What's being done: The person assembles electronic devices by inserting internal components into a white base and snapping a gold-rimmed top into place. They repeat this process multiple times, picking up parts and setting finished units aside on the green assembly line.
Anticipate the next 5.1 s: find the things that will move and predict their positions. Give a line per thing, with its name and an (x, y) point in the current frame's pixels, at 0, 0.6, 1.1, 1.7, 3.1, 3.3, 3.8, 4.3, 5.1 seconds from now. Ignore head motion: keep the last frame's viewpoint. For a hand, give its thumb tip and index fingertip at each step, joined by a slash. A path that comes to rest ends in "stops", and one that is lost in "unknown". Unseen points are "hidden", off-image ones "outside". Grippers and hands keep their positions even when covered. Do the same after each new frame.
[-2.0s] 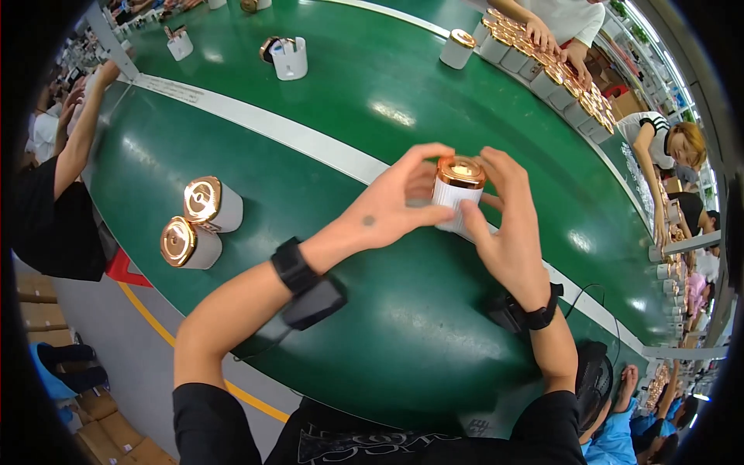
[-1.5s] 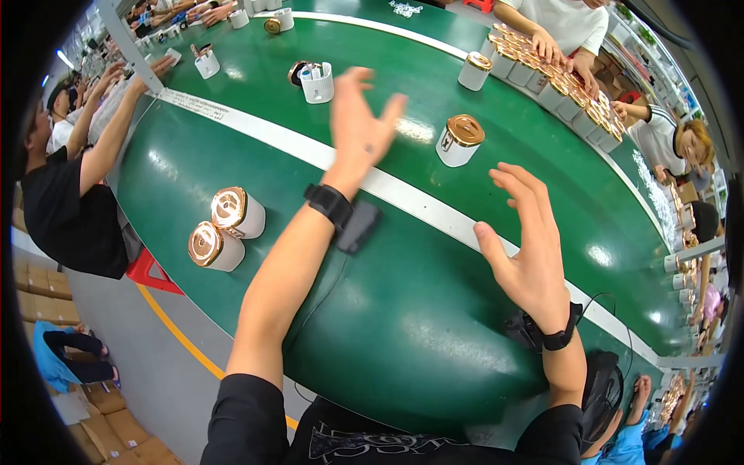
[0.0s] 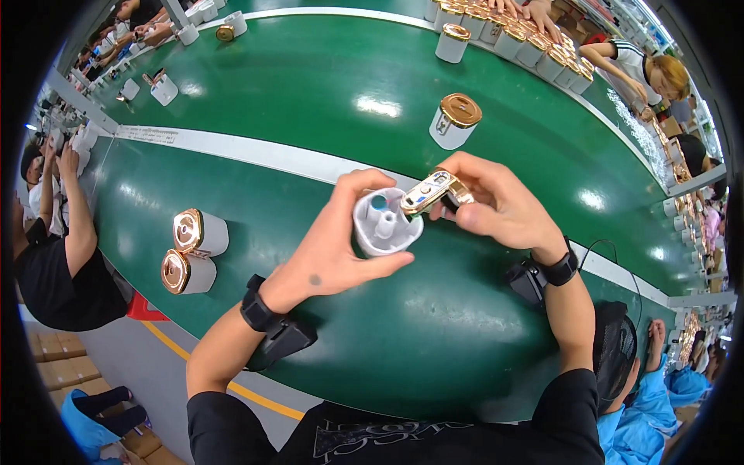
white ribbed device with gold top: (393, 219) (394, 223) (400, 217) (403, 219) (385, 223) (385, 232) (412, 227) (409, 201) (430, 117)
left hand: (404, 256)/(391, 180) (411, 258)/(406, 196) (403, 251)/(408, 204) (418, 259)/(411, 189) (428, 250)/(408, 186) (424, 236)/(423, 198) (438, 292)/(419, 194) (421, 226)/(419, 178) (267, 83)/(234, 75)
right hand: (446, 224)/(428, 189) (457, 159)/(442, 198) (453, 163)/(442, 191) (443, 185)/(447, 188) (397, 260)/(407, 178) (389, 284)/(407, 173) (445, 248)/(433, 175) (414, 224)/(422, 151) (415, 218)/(414, 175)

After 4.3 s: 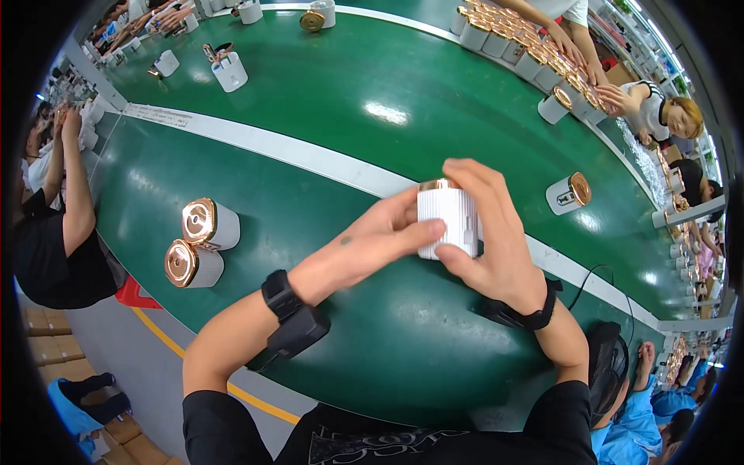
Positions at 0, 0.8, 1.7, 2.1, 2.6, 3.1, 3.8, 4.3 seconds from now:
white ribbed device with gold top: (446, 220) (552, 198) stops
white ribbed device with gold top: (229, 71) (229, 71) (400, 169) (435, 237) (424, 231) (418, 230) (411, 239) (408, 236)
left hand: (444, 242)/(439, 193) (290, 79)/(256, 66) (409, 189)/(385, 142) (439, 277)/(429, 213) (434, 264)/(417, 201) (426, 260)/(416, 205) (430, 264)/(419, 207) (426, 258)/(417, 206)
right hand: (441, 241)/(452, 169) (435, 232)/(438, 190) (472, 171)/(446, 163) (482, 165)/(425, 167) (470, 208)/(451, 159) (453, 245)/(441, 189) (454, 263)/(444, 214) (448, 272)/(440, 226)

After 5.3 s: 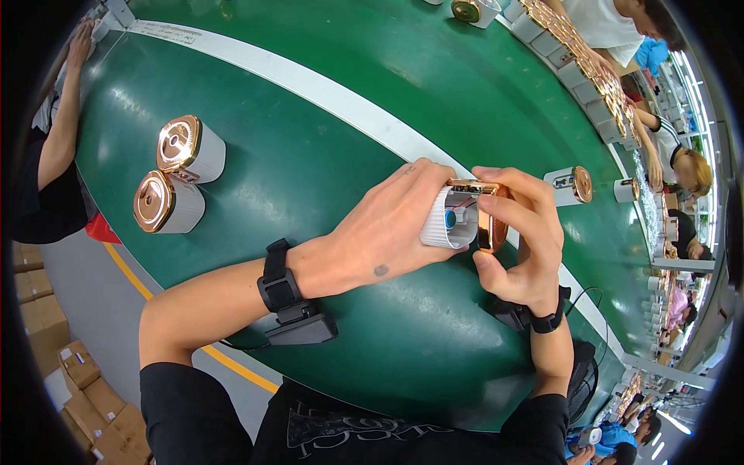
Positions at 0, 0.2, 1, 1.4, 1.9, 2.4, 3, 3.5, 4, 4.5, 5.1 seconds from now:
white ribbed device with gold top: (457, 217) (456, 215) (455, 219) (460, 215) (484, 222) (480, 227) (497, 234) (500, 117) stops
white ribbed device with gold top: hidden hidden hidden hidden outside outside outside outside outside outside (397, 46)
left hand: (451, 243)/(456, 176) (451, 243)/(455, 176) (449, 244)/(456, 179) (473, 264)/(466, 182) (477, 262)/(466, 164) (483, 235)/(462, 195) (491, 208)/(480, 200) (413, 58)/(393, 19) outside (326, 5)/outside (390, 72)/(393, 11)
right hand: (476, 247)/(479, 200) (478, 248)/(483, 199) (463, 252)/(455, 203) (441, 261)/(466, 168) (517, 240)/(482, 166) (512, 176)/(470, 191) (486, 219)/(506, 178) (482, 462)/(496, 451) (492, 409)/(513, 381) (503, 321)/(514, 286) (506, 222)/(511, 185)

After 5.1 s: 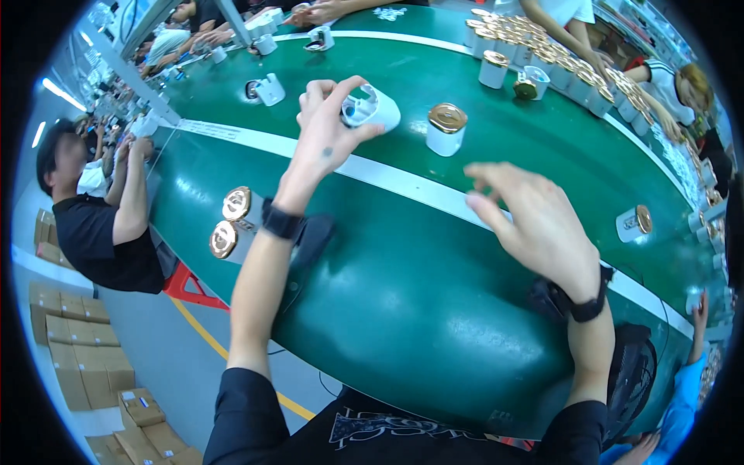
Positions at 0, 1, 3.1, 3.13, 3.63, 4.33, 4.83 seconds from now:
white ribbed device with gold top: (370, 109) (430, 272) (430, 214) (430, 214) (434, 218) (437, 231) (436, 225)
left hand: (372, 130)/(356, 85) (395, 294)/(424, 259) (434, 245)/(419, 193) (433, 243)/(417, 189) (436, 252)/(428, 197) (439, 262)/(434, 203) (440, 261)/(430, 201)
right hand: (475, 208)/(476, 179) (483, 204)/(431, 198) (460, 174)/(454, 175) (461, 174)/(454, 173) (445, 192)/(450, 178) (433, 204)/(441, 180) (431, 209)/(445, 175)

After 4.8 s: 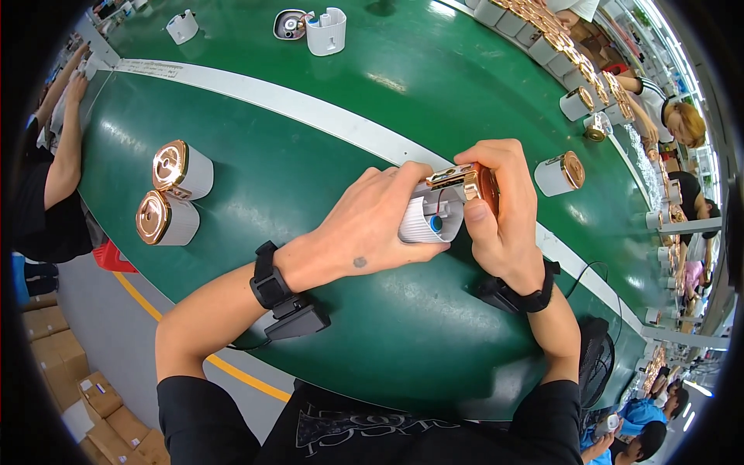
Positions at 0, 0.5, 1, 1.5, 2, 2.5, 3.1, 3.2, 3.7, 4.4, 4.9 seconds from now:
white ribbed device with gold top: (438, 210) (433, 209) (432, 206) (433, 206) (425, 198) (419, 199) (429, 210) (427, 207) (425, 204) (421, 210) (435, 185)
left hand: (432, 248)/(428, 177) (430, 245)/(425, 178) (428, 241)/(423, 177) (427, 238)/(423, 175) (426, 238)/(419, 174) (428, 237)/(416, 177) (431, 248)/(430, 180) (433, 248)/(427, 180) (431, 244)/(426, 179) (427, 254)/(424, 188) (467, 204)/(447, 167)
right hand: (451, 200)/(467, 157) (454, 211)/(458, 161) (452, 210)/(455, 162) (446, 206)/(451, 162) (438, 202)/(442, 157) (414, 220)/(426, 165) (449, 206)/(454, 169) (452, 202)/(456, 165) (436, 203)/(440, 169) (423, 216)/(429, 177) (402, 268)/(430, 131)

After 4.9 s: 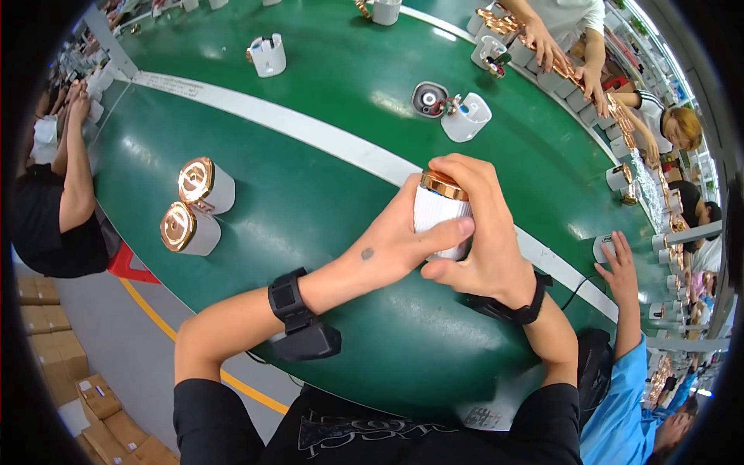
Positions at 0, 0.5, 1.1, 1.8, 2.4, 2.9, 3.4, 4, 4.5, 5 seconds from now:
white ribbed device with gold top: (442, 215) (569, 258) (658, 217) (402, 97) (425, 132) stops
white ribbed device with gold top: (464, 116) (464, 116) (473, 126) (484, 137) (440, 207) (431, 191) (429, 187) (444, 213) (448, 214) (451, 219)
left hand: (471, 227)/(453, 192) (501, 175)/(493, 164) (564, 179)/(540, 124) (396, 114)/(372, 70) (425, 212)/(435, 161) (429, 214)/(425, 166) (424, 213)/(422, 162) (438, 243)/(439, 197) (443, 236)/(448, 193) (433, 226)/(438, 195)
right hand: (413, 283)/(439, 162) (483, 285)/(523, 146) (582, 201)/(567, 134) (482, 154)/(508, 119) (459, 235)/(436, 180) (458, 232)/(464, 173) (459, 231)/(461, 199) (442, 234)/(439, 175) (453, 205)/(454, 179) (434, 216)/(453, 182)

